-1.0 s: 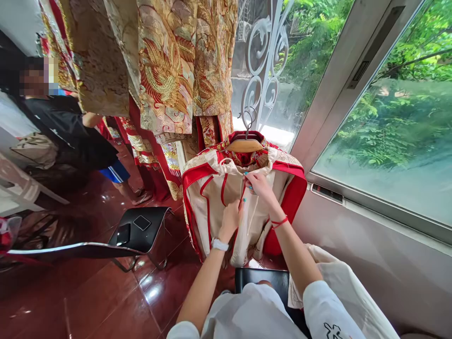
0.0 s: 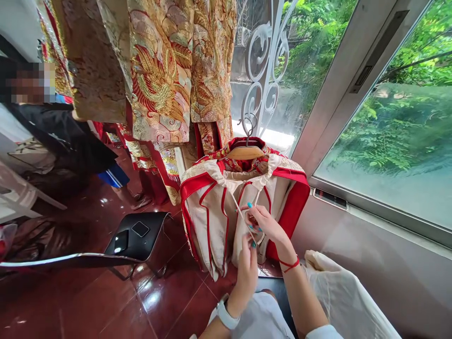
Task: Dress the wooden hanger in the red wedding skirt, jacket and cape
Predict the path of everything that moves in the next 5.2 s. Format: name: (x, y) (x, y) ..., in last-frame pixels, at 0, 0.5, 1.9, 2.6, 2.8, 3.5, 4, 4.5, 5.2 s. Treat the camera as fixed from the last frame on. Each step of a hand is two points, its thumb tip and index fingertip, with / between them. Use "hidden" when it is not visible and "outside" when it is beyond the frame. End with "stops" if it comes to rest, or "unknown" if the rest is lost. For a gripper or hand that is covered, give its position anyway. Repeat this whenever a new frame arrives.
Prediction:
right hand: (247, 204)/(240, 215) (234, 203)/(239, 213) (249, 218)/(252, 229) (303, 180)/(307, 162) (306, 180)/(295, 162) (246, 193)/(241, 206) (229, 175)/(233, 175) (229, 176)/(232, 183) (247, 187)/(236, 185)

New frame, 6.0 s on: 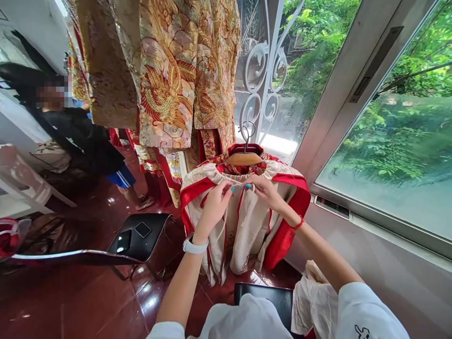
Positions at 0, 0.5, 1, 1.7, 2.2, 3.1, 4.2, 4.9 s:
left hand: (234, 190)/(238, 190) (239, 182)/(249, 186) unknown
right hand: (248, 185)/(237, 189) (249, 192)/(242, 192) (251, 193)/(243, 193) (272, 192)/(263, 195) (276, 188)/(269, 181) (259, 182)/(260, 181) (249, 172)/(245, 176) (254, 174)/(248, 178)

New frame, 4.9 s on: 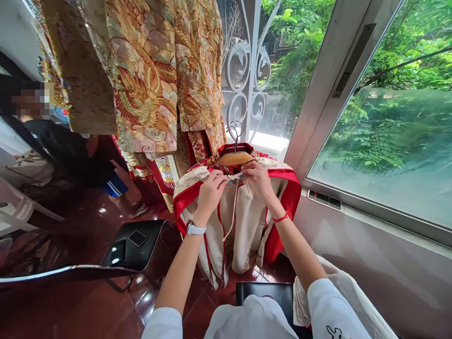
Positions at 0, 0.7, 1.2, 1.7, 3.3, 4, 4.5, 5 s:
left hand: (223, 181)/(226, 182) (220, 188)/(221, 190) (213, 193)/(216, 188) (215, 197)/(217, 193) unknown
right hand: (245, 173)/(239, 177) (258, 174)/(259, 177) (265, 178)/(265, 181) (271, 176)/(272, 181) (280, 163)/(279, 164) (278, 179)/(275, 166) (274, 163)/(269, 163) (256, 159)/(265, 166)

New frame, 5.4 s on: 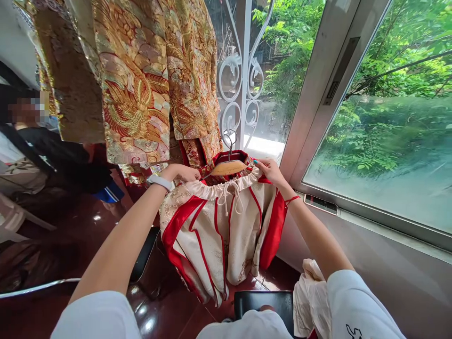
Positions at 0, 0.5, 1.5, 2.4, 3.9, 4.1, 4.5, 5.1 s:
left hand: (197, 189)/(195, 187) (187, 165)/(186, 170) (186, 179)/(185, 186) (188, 187)/(199, 183) (196, 178)/(199, 183) (196, 177)/(200, 180) (201, 190)/(202, 185) (199, 188)/(199, 174)
right hand: (254, 160)/(258, 170) (258, 160)/(256, 168) (198, 183)/(191, 184) (201, 194)/(204, 196) (260, 174)/(247, 171) (255, 170)/(252, 174) (274, 179)/(266, 165) (276, 192)/(273, 169)

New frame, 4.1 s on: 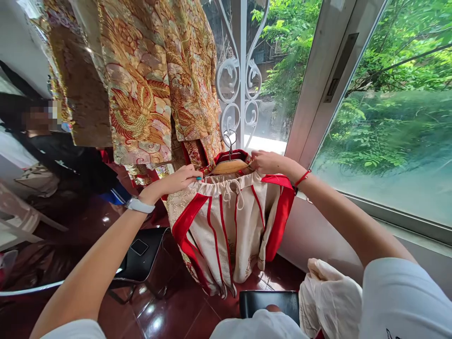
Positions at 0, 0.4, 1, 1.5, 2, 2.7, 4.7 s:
cream drawstring skirt with red trim: (229, 227) (230, 226) (230, 224) (233, 221) (234, 221) (235, 216) (233, 216)
left hand: (198, 177)/(203, 181) (203, 190)/(204, 185) (202, 188)/(201, 174) (190, 203)/(196, 183) (211, 223)/(212, 208) (243, 241)/(237, 231) (253, 258)/(259, 252)
right hand: (256, 169)/(253, 174) (275, 178)/(267, 164) (277, 191)/(274, 168) (290, 190)/(280, 169) (278, 209)/(275, 207) (277, 225)/(274, 226) (273, 261)/(270, 253)

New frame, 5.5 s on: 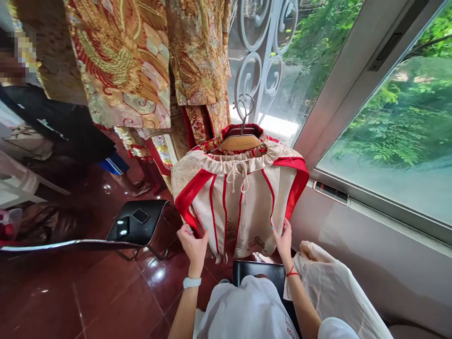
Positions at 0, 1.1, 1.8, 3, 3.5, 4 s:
cream embroidered garment: (332, 290) (332, 290) (332, 290) (349, 302) (256, 281) (222, 309)
left hand: (204, 228)/(190, 224) (196, 220)/(179, 214) (227, 209)/(224, 197) (212, 256)/(217, 250) (243, 251)/(248, 234) (189, 269)/(192, 266)
right hand: (274, 228)/(282, 219) (277, 198)/(282, 192) (271, 193)/(272, 197) (365, 284)/(359, 293) (267, 326)/(267, 334) outside

